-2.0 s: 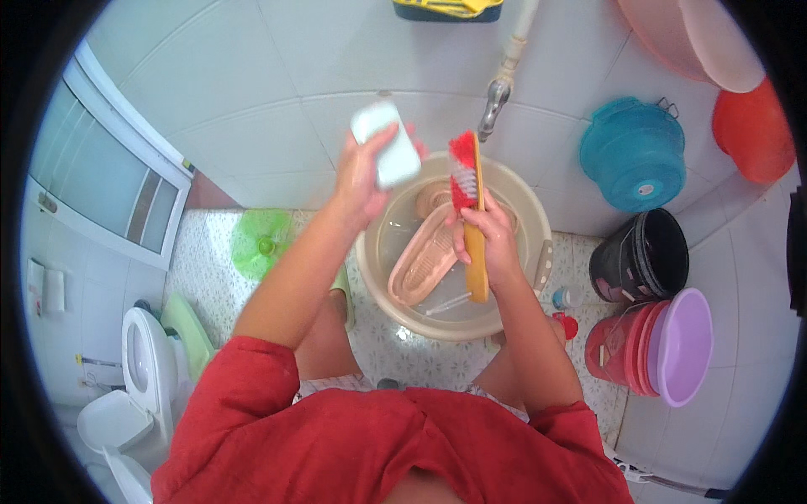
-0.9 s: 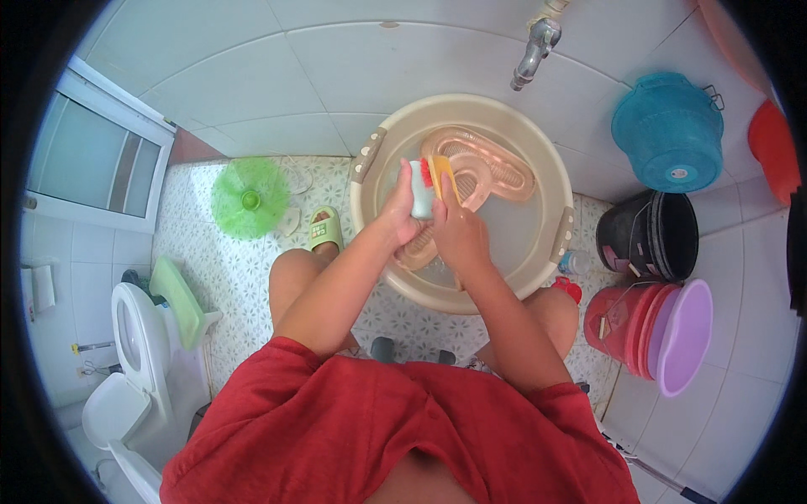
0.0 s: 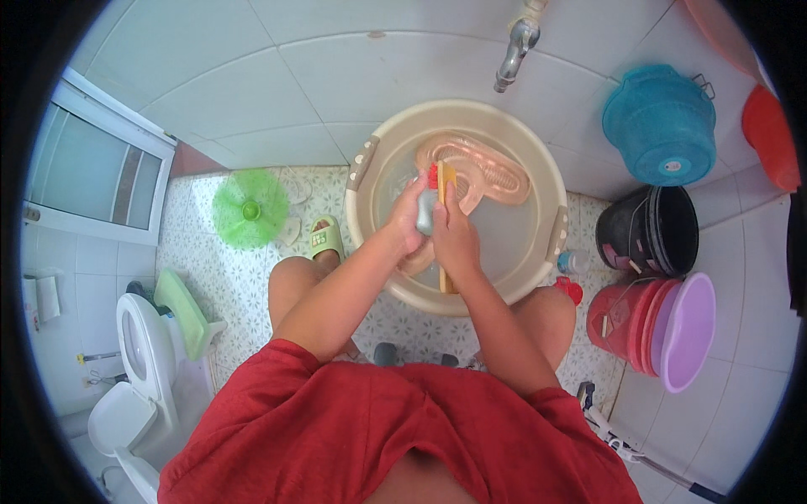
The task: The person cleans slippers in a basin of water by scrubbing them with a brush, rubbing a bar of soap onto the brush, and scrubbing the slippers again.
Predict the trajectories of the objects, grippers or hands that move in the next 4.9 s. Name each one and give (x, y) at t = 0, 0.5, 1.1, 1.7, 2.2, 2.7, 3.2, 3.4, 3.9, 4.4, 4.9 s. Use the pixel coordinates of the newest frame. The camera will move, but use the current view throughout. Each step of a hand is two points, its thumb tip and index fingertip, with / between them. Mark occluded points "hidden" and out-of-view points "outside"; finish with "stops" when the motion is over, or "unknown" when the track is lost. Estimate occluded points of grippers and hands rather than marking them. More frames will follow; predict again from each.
pale mint bar of soap: (426, 209) (420, 207) (425, 194) (422, 178) (429, 177) (434, 173) (426, 178) (414, 159) (413, 161) (413, 171) (413, 172)
yellow scrub brush with red bristles: (443, 223) (447, 227) (452, 210) (452, 214) (456, 202) (458, 197) (446, 190) (441, 211) (449, 220) (447, 226) (454, 227)
left hand: (420, 163)/(441, 176) (399, 166)/(434, 176) (407, 162)/(438, 170) (409, 149)/(433, 155) (417, 150)/(430, 150) (424, 146)/(437, 150) (414, 144)/(435, 149) (397, 134)/(424, 140) (395, 127)/(422, 131) (398, 134)/(427, 138) (398, 135)/(426, 138)
right hand: (437, 203)/(454, 180) (433, 212)/(441, 184) (435, 202)/(446, 173) (437, 200)/(450, 171) (443, 190)/(457, 163) (445, 182)/(465, 155) (437, 179)/(450, 149) (432, 206)/(439, 168) (440, 213)/(443, 176) (440, 220)/(441, 182) (447, 217)/(447, 185)

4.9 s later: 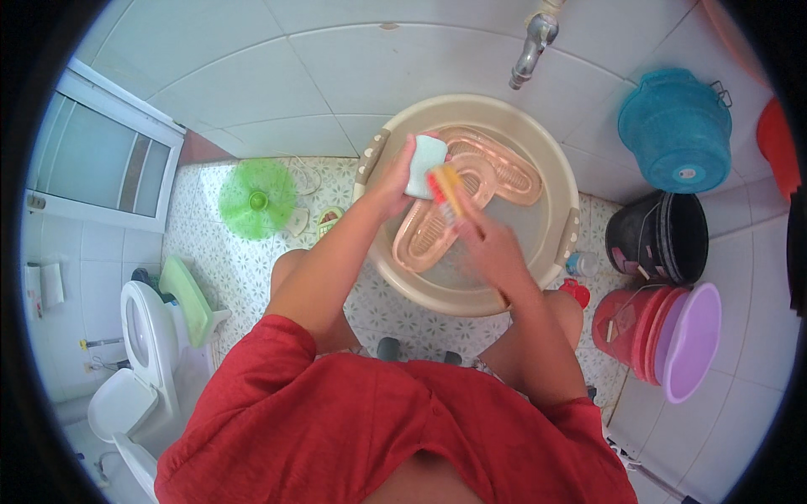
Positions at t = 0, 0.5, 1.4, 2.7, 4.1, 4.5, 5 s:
pale mint bar of soap: (425, 166) (422, 164) (444, 163) hidden hidden hidden hidden
yellow scrub brush with red bristles: (464, 224) (471, 232) (520, 231) (526, 206) (444, 198) (486, 185) (496, 178)
peach pink slipper: (444, 213) (444, 213) (444, 213) (447, 210) (441, 183) (439, 188) (445, 188)
left hand: (411, 127)/(439, 132) (410, 126)/(436, 134) (457, 158)/(458, 130) (430, 237)/(419, 211) (426, 201)/(432, 177) (428, 209)/(435, 179) (428, 215)/(436, 182)
right hand: (457, 214)/(459, 180) (464, 227)/(462, 196) (533, 204)/(499, 215) (536, 176)/(517, 184) (439, 210)/(443, 172) (482, 176)/(495, 152) (484, 170)/(498, 145)

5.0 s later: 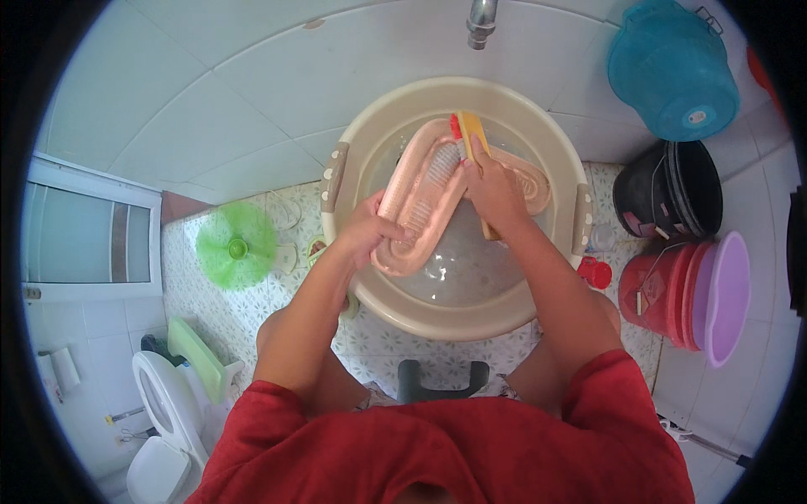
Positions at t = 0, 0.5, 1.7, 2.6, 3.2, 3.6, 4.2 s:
yellow scrub brush with red bristles: (479, 170) (464, 182) (465, 183) (445, 181) (471, 160) (416, 203) (424, 207)
peach pink slipper: (424, 195) (420, 196) (414, 198) (418, 204) (425, 207) (415, 183) (405, 182)
left hand: (410, 232)/(412, 191) (411, 231)/(412, 189) (395, 230)/(403, 195) (397, 237)/(406, 202) (403, 241)/(413, 202) (391, 228)/(396, 194) (387, 224)/(390, 188)
right hand: (463, 165)/(473, 132) (452, 181)/(463, 138) (448, 181)/(457, 145) (431, 189)/(434, 147) (455, 163)/(465, 128) (414, 211)/(413, 167) (415, 219)/(416, 174)

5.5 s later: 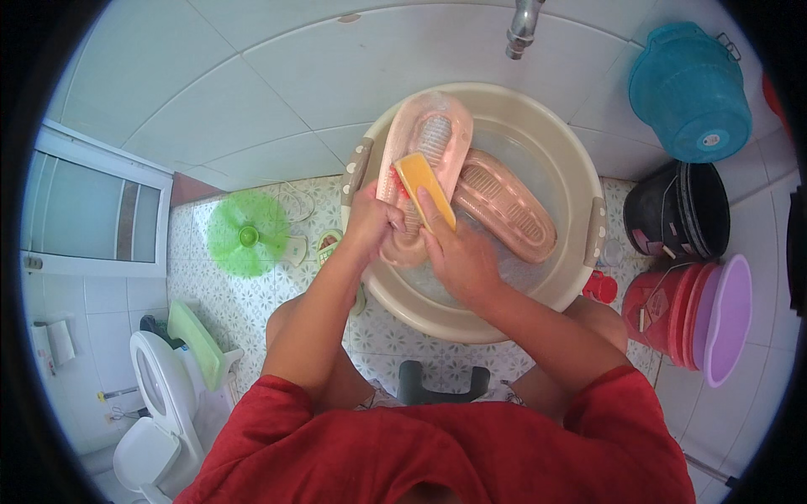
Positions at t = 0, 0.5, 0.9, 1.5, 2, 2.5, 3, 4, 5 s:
yellow scrub brush with red bristles: (436, 217) (477, 172) (487, 173) (476, 169) (432, 198) (457, 174) (463, 170) (414, 197) (442, 180)
peach pink slipper: (424, 175) (435, 171) (436, 181) (429, 187) (411, 175) (420, 176) (419, 178) (438, 184) (442, 192)
left hand: (403, 221)/(406, 188) (429, 223)/(423, 177) (430, 196)/(419, 185) (420, 202)/(409, 156) (418, 193)/(390, 155) (427, 200)/(398, 158) (422, 202)/(394, 159) (433, 216)/(413, 169) (439, 218)/(420, 165)
right hand: (429, 227)/(429, 183) (452, 170)/(485, 127) (458, 179)/(504, 126) (455, 187)/(481, 117) (423, 201)/(425, 154) (441, 181)/(447, 136) (441, 195)/(444, 150) (413, 196)/(406, 151) (431, 185)/(429, 137)

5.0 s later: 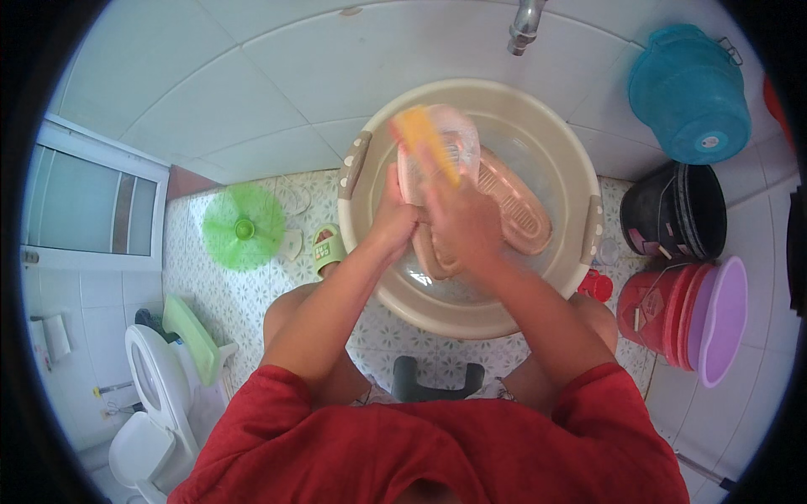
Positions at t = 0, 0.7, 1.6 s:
yellow scrub brush with red bristles: (440, 174) (476, 163) (454, 197)
peach pink slipper: (440, 186) (437, 192) (409, 176)
left hand: (437, 213)/(418, 159) (431, 212)/(417, 160) (400, 194)/(387, 143)
right hand: (429, 179)/(428, 130) (458, 164)/(469, 121) (439, 194)/(454, 149)

